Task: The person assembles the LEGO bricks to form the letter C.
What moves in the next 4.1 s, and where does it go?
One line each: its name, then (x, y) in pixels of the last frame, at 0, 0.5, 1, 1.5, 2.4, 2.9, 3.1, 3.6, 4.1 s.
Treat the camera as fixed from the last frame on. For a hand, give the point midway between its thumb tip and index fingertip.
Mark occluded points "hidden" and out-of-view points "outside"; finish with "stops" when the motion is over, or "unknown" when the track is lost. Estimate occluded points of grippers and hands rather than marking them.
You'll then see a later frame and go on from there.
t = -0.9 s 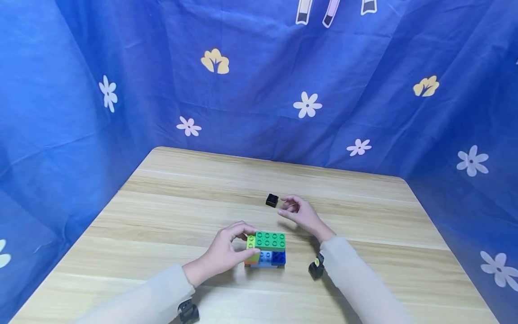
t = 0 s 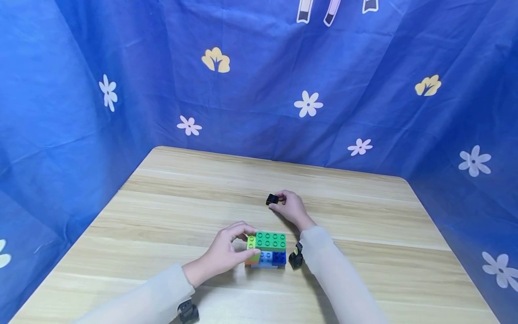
small black LEGO brick: (273, 199) (279, 211) (285, 226) (290, 239) stops
left hand: (245, 244) (245, 244) (246, 242) (245, 242) (246, 243) (245, 244) (246, 244) (245, 244) (235, 254)
right hand: (259, 201) (267, 212) (272, 229) (272, 244) stops

